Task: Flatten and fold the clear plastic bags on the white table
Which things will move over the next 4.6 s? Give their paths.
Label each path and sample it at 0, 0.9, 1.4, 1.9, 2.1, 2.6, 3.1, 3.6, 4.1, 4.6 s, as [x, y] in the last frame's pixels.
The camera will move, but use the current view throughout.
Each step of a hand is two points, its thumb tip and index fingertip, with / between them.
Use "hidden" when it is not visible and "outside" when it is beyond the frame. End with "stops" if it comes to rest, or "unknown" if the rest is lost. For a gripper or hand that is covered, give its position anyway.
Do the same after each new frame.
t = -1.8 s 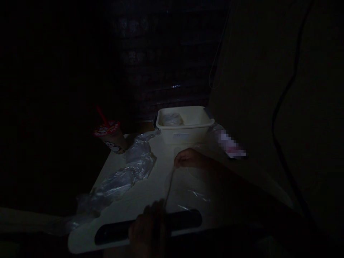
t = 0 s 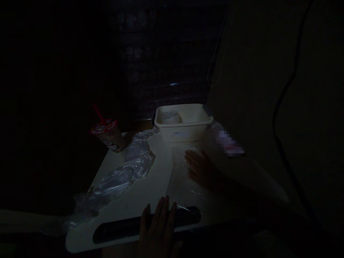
clear plastic bag: [188, 185] [188, 183] [189, 188] [187, 188] [187, 188] [185, 180] [184, 181] [185, 180] stops
left hand: [177, 233]/[176, 207] [180, 239]/[177, 203] [173, 210]/[178, 202] [170, 198]/[175, 193] [172, 189]/[174, 189] [170, 186]/[166, 176] [173, 193]/[170, 180] [173, 190]/[170, 177] [169, 186]/[170, 169] [182, 191]/[176, 172]
right hand: [188, 175]/[183, 161] [209, 219]/[200, 212] [212, 205]/[205, 196] [208, 190]/[203, 187] [207, 186]/[203, 188] [204, 182]/[207, 190] [201, 181]/[204, 188] [202, 180]/[199, 172] [202, 179]/[199, 170] [205, 178]/[202, 168]

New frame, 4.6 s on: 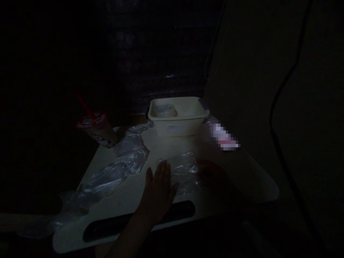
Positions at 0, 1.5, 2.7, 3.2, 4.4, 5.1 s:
left hand: [176, 186]/[171, 167] [177, 186]/[167, 166] [177, 186]/[167, 166] [177, 185]/[166, 165] [186, 195]/[192, 186] unknown
right hand: [200, 173]/[197, 162] [185, 177]/[187, 160] [185, 177]/[186, 160] [185, 177]/[187, 160] [200, 167]/[197, 152] [207, 145]/[186, 153]

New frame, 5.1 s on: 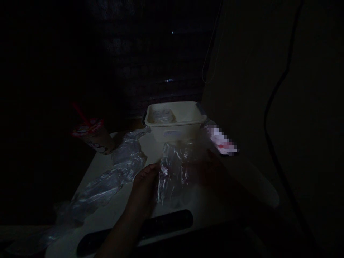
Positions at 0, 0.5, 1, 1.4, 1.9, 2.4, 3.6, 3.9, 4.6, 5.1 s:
clear plastic bag: [177, 174] [171, 185] [171, 184] [175, 190] [181, 184] [179, 186] [177, 189] [177, 189] [171, 190] [176, 190]
right hand: [204, 150]/[184, 159] [185, 171]/[183, 174] [189, 175]/[185, 173] [191, 173]/[189, 176] [198, 165]/[191, 162] [195, 169]/[193, 168] [188, 165]/[185, 154] [189, 164]/[186, 153] [172, 196]/[173, 174] [191, 183]/[191, 169]

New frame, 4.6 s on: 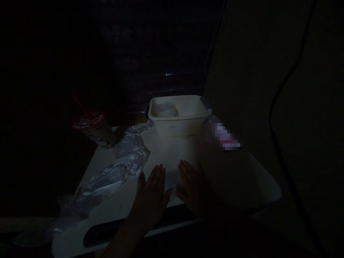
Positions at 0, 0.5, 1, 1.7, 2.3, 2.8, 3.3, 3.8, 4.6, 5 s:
clear plastic bag: [175, 183] [179, 184] [180, 185] [171, 172] [173, 148] [175, 152] [175, 153] [176, 156] [174, 159] [173, 161]
left hand: [169, 191]/[166, 171] [170, 191]/[166, 171] [170, 192]/[166, 170] [175, 164]/[174, 167] [169, 147]/[173, 143] [169, 147]/[173, 147] [168, 149]/[172, 148] [165, 151]/[168, 150] [176, 169]/[176, 152] [176, 168]/[175, 153]
right hand: [176, 190]/[176, 168] [194, 177]/[194, 164] [182, 168]/[182, 168] [178, 154]/[176, 152] [175, 149]/[180, 156] [176, 150]/[184, 157] [178, 150]/[184, 155] [179, 142]/[179, 150] [173, 169]/[171, 151] [173, 169]/[171, 152]

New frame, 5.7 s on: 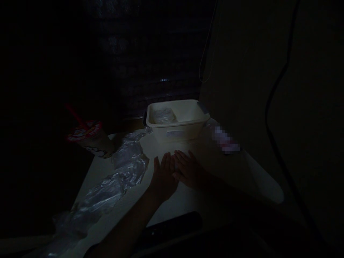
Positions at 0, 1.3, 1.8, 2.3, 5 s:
clear plastic bag: [174, 166] [171, 152] [174, 161] [174, 163] [173, 160]
left hand: [177, 173]/[174, 159] [152, 152]/[156, 149] [175, 171]/[174, 155] [175, 172]/[174, 157] [163, 154]/[163, 156]
right hand: [172, 175]/[172, 159] [179, 161]/[180, 158] [173, 173]/[173, 155] [174, 174]/[172, 157] unknown

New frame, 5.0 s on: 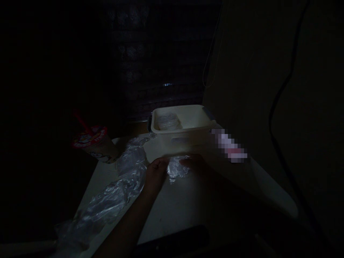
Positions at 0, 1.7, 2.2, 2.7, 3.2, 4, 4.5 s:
clear plastic bag: [178, 168] hidden [168, 119] [169, 123] [168, 120] stops
left hand: [168, 161]/[168, 163] [160, 160]/[157, 148] [161, 162]/[156, 150] [161, 162]/[157, 149] [162, 162]/[159, 149] [127, 166]/[131, 168] [123, 162]/[124, 161]

